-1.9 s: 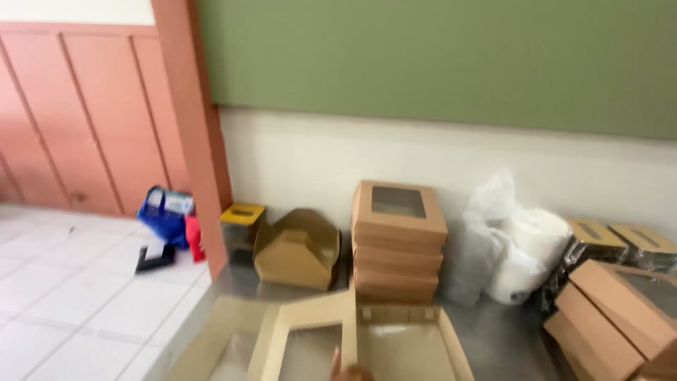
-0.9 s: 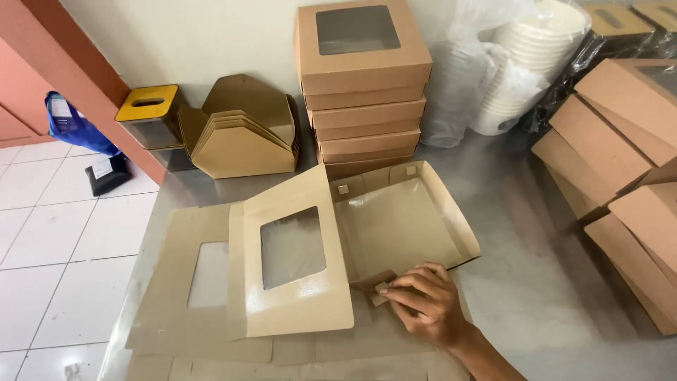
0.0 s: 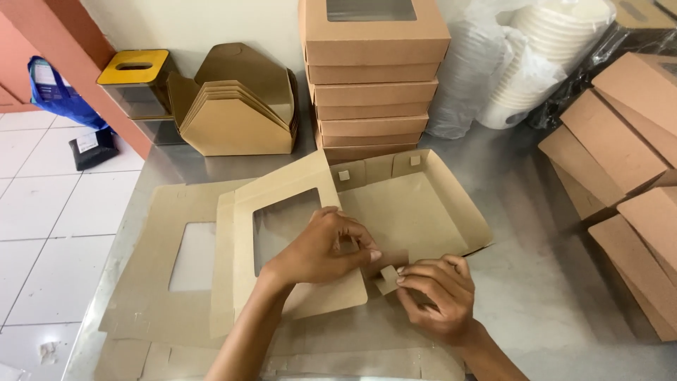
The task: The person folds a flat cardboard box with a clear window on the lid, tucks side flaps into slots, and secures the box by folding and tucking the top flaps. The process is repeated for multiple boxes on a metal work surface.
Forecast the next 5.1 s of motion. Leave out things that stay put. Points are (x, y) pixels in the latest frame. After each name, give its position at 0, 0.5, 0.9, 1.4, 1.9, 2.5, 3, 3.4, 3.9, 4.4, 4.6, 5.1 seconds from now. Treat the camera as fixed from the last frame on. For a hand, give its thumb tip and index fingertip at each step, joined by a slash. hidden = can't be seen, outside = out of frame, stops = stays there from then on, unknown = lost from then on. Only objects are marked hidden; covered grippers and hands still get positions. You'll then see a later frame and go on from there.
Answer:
brown cardboard box with clear window lid: (349, 217) (356, 222) (357, 223) (354, 227) (345, 230) (358, 230) (359, 230) (358, 232) (354, 225) (352, 224) (354, 228) (355, 232)
left hand: (381, 254)/(371, 262) (387, 262)/(379, 274) (388, 266)/(379, 275) (384, 271)/(385, 279) (382, 301)/(379, 285) (365, 292)/(373, 297) (362, 281)/(369, 298) (367, 284)/(372, 297) (372, 284)/(374, 294) (376, 285)/(374, 293) (382, 277)/(379, 286) (379, 290)/(381, 295)
right hand: (397, 274)/(401, 286) (394, 277)/(400, 293) (393, 277)/(400, 293) (393, 277)/(397, 290) (387, 287)/(396, 275) (382, 294)/(389, 295) (386, 294)/(389, 296) (383, 294)/(388, 295) (381, 301)/(383, 296) (386, 295)/(379, 298) (393, 292)/(390, 296) (391, 302)/(386, 306)

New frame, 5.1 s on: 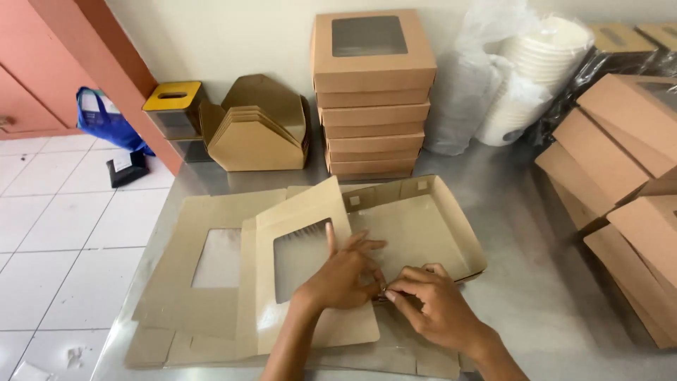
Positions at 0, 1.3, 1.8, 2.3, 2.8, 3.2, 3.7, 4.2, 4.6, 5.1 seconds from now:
brown cardboard box with clear window lid: (358, 233) (372, 237) (364, 243) (363, 240) (363, 241) (365, 243) (363, 244) (367, 242) stops
left hand: (378, 285)/(380, 291) (369, 287)/(373, 298) (376, 301)/(377, 301) (369, 293)/(376, 296) (362, 290)/(375, 291) (363, 288)/(373, 293) (369, 296)/(379, 285) (369, 296)/(373, 289) (360, 288)/(379, 268) (382, 304)/(380, 296)
right hand: (388, 295)/(385, 300) (389, 298)/(388, 294) (389, 302)/(389, 298) (387, 300)/(392, 289) (386, 302)/(390, 290) (381, 299)/(387, 290) (383, 300)/(387, 286) (384, 303)/(383, 285) (388, 307)/(387, 283) (385, 302)/(384, 291)

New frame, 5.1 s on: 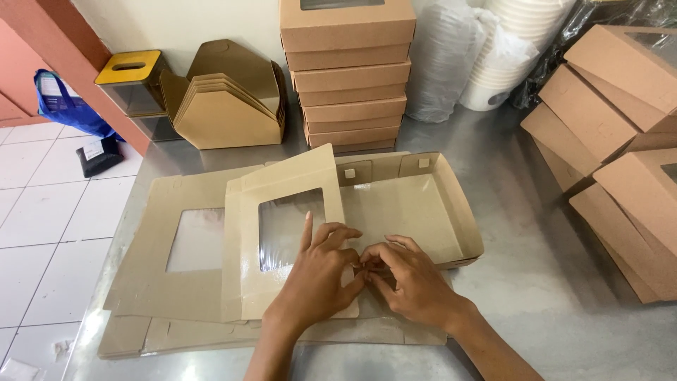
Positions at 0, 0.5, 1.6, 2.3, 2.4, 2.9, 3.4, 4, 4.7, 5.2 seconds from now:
brown cardboard box with clear window lid: (347, 215) (346, 218) (337, 225) (339, 226) (337, 226) (337, 227) (337, 227) (335, 231) (336, 239) (326, 255)
left hand: (365, 279)/(362, 271) (361, 279)/(360, 280) (353, 289)/(357, 283) (356, 287)/(358, 275) (351, 278)/(359, 269) (348, 275)/(354, 287) (353, 270)/(353, 286) (349, 285)/(361, 296) (331, 184)/(337, 173) (332, 191)/(345, 185)
right hand: (368, 278)/(366, 266) (373, 277)/(378, 275) (361, 274)/(343, 267) (362, 266)/(347, 259) (362, 267)/(346, 259) (360, 271)/(347, 259) (359, 267)/(350, 257) (355, 257)/(346, 254) (428, 197)/(438, 165) (445, 183)/(433, 163)

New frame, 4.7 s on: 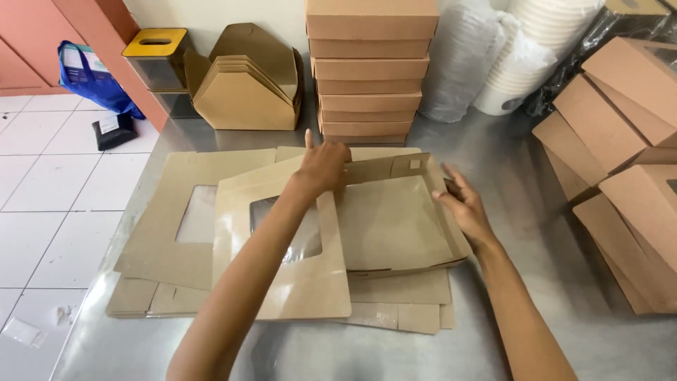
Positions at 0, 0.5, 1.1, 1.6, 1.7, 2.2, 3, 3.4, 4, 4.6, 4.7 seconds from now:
brown cardboard box with clear window lid: (341, 228) (329, 242) (340, 261) (333, 258) (326, 259) (318, 218) (341, 160) (347, 160) (335, 147) (335, 153) (330, 153)
left hand: (340, 175)/(346, 164) (341, 181)/(353, 177) (306, 233)/(301, 195) (242, 282)/(238, 289) (223, 263)/(224, 266) (248, 182)/(250, 170) (272, 139)/(258, 115) (321, 139)/(316, 116) (363, 163)/(362, 168) (343, 142)/(349, 139) (343, 140)/(347, 137)
right hand: (435, 194)/(447, 165) (452, 181)/(443, 161) (434, 216)/(414, 216) (367, 192)/(366, 199) (369, 198)/(367, 202) (394, 197)/(398, 209) (433, 103)/(428, 108) (413, 144)/(406, 146) (400, 168)/(380, 144) (380, 144)/(389, 144) (377, 147)/(383, 143)

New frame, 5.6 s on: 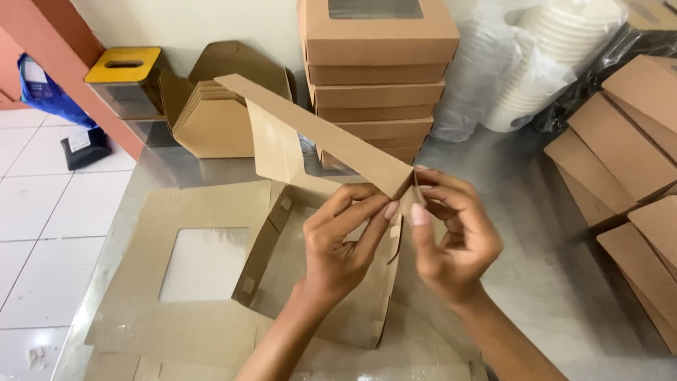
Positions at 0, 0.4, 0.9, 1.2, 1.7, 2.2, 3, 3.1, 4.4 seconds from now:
brown cardboard box with clear window lid: (323, 212) (324, 211) (327, 208) (323, 214) (311, 221) (311, 241) (322, 217) (319, 216) (327, 208)
left hand: (390, 204)/(394, 205) (385, 202)/(383, 197) (373, 205)/(373, 199) (414, 223)/(386, 192) (382, 212)/(389, 198) (371, 222)/(387, 227) (400, 235)/(397, 228) (400, 232)/(402, 223) (381, 208)/(383, 204)
right hand: (417, 207)/(422, 193) (438, 185)/(425, 186) (435, 187)/(415, 190) (434, 191)/(410, 195) (413, 222)/(427, 190) (409, 215)/(435, 194) (420, 213)/(438, 143) (420, 215)/(430, 147) (424, 199)/(434, 152)

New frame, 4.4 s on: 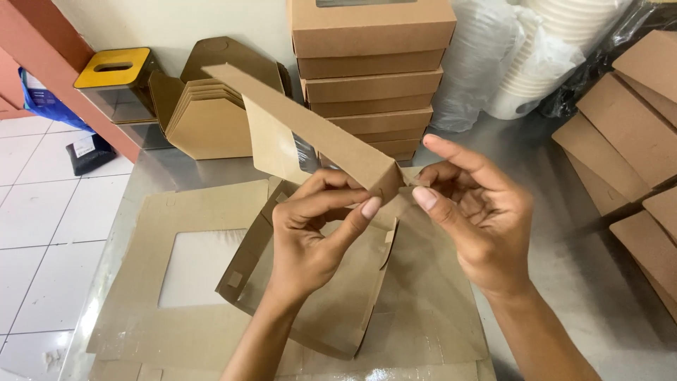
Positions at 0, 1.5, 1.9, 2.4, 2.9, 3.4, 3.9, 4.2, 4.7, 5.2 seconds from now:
brown cardboard box with clear window lid: (317, 206) (317, 225) (307, 218) (301, 236) (302, 233) (301, 225) (301, 231) stops
left hand: (374, 204)/(376, 199) (403, 221)/(401, 217) (389, 211)/(384, 205) (396, 218)/(392, 216) (394, 218)/(390, 216) (381, 209)/(378, 219) (382, 211)/(380, 224) (385, 211)/(386, 220) (391, 213)/(389, 204) (379, 214)/(376, 205)
right hand: (421, 193)/(430, 142) (417, 204)/(431, 130) (405, 208)/(421, 149) (407, 198)/(423, 156) (405, 202)/(426, 160) (405, 203)/(424, 153) (398, 207)/(432, 189) (404, 206)/(428, 196) (414, 204)/(427, 202) (396, 208)/(416, 185)

